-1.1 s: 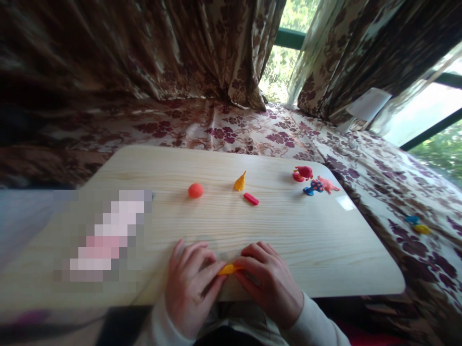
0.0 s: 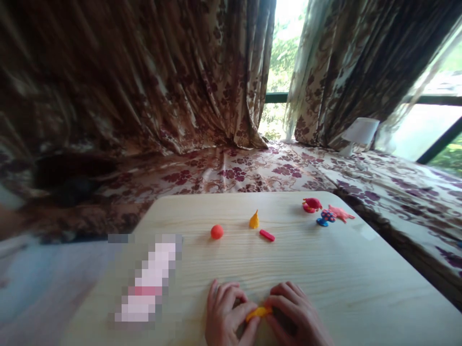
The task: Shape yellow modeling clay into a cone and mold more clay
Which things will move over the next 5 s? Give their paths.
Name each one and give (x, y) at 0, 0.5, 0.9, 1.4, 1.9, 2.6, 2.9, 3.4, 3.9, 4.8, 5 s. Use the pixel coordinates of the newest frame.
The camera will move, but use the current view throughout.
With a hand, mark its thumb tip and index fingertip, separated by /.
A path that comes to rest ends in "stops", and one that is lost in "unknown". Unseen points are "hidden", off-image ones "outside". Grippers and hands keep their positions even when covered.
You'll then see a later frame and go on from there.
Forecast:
yellow clay strip: (258, 312) (258, 307) (260, 307) (261, 303) (258, 304) (257, 303) (257, 303) (258, 303) (254, 301) stops
left hand: (252, 312)/(257, 310) (249, 305)/(256, 304) (251, 304)/(253, 294) (249, 297)/(252, 293) (246, 319)/(247, 298) (243, 306)/(250, 300) (243, 308)/(249, 295) (245, 309)/(250, 300) (243, 302)/(249, 300) (246, 301)/(252, 301) (244, 304)/(249, 298)
right hand: (269, 312)/(262, 310) (273, 301)/(267, 306) (276, 298)/(271, 305) (278, 307)/(267, 301) (277, 306)/(265, 297) (269, 306)/(261, 298) (270, 308)/(261, 296) (270, 303)/(263, 300) (261, 302)/(252, 299) (260, 307)/(251, 299) (258, 305)/(251, 302)

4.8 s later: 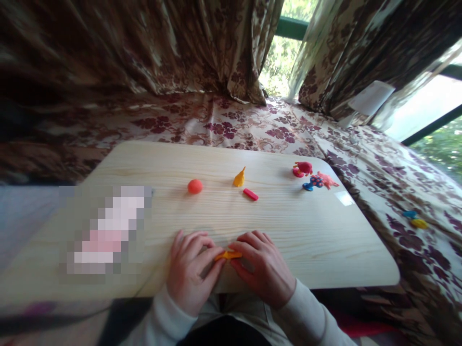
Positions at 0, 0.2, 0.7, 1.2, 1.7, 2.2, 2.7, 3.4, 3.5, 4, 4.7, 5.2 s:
yellow clay strip: (228, 255) (226, 254) (226, 256) (224, 256) (227, 255) (229, 249) (230, 249) (234, 245) (233, 243) (233, 240) (235, 243) (230, 252)
left hand: (219, 253)/(225, 254) (216, 256)/(222, 251) (214, 255)/(220, 254) (213, 255)/(222, 254) (213, 255)/(220, 253) (216, 255)/(222, 241) (220, 250)/(227, 247) (217, 258)/(220, 245) (213, 257)/(218, 244) (211, 255)/(215, 242) (215, 259)/(218, 241) (216, 255)/(227, 245)
right hand: (232, 258)/(224, 252) (230, 258)/(224, 255) (230, 260)/(224, 256) (226, 259)/(218, 257) (236, 255)/(229, 255) (248, 250)/(239, 242) (251, 256)/(240, 255) (239, 246)/(226, 242) (238, 245)/(225, 237) (238, 244)/(226, 232) (238, 246)/(236, 229) (246, 258)/(237, 245)

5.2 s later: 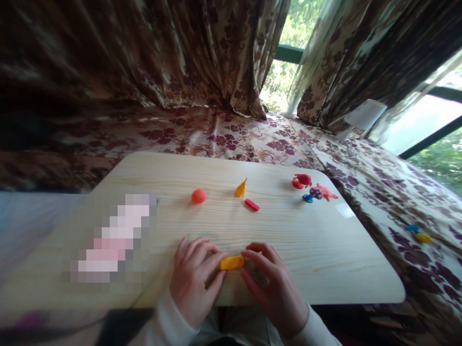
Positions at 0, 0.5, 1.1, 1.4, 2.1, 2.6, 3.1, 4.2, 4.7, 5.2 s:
left hand: (218, 265)/(229, 256) (221, 262)/(228, 258) (218, 266)/(226, 264) (220, 266)/(228, 268) (224, 266)/(231, 265) (222, 259)/(228, 251) (221, 261)/(224, 253) (221, 262)/(227, 255) (222, 262)/(230, 256) (222, 258)/(230, 250)
right hand: (247, 269)/(238, 255) (239, 264)/(230, 258) (239, 268)/(233, 266) (237, 272)/(230, 266) (236, 270)/(228, 266) (251, 258)/(244, 245) (250, 260)/(241, 252) (245, 262)/(238, 257) stops

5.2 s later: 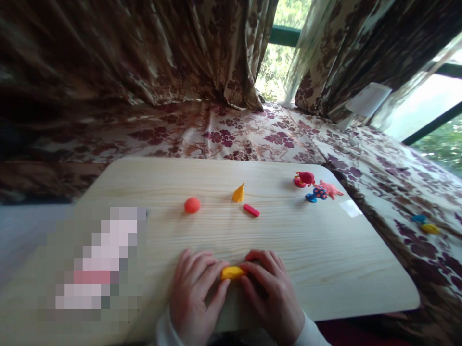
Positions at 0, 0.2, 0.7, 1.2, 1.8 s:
right hand: (247, 276)/(239, 272) (247, 272)/(239, 263) (235, 275)/(230, 263) (231, 275)/(228, 267) (253, 276)/(244, 264)

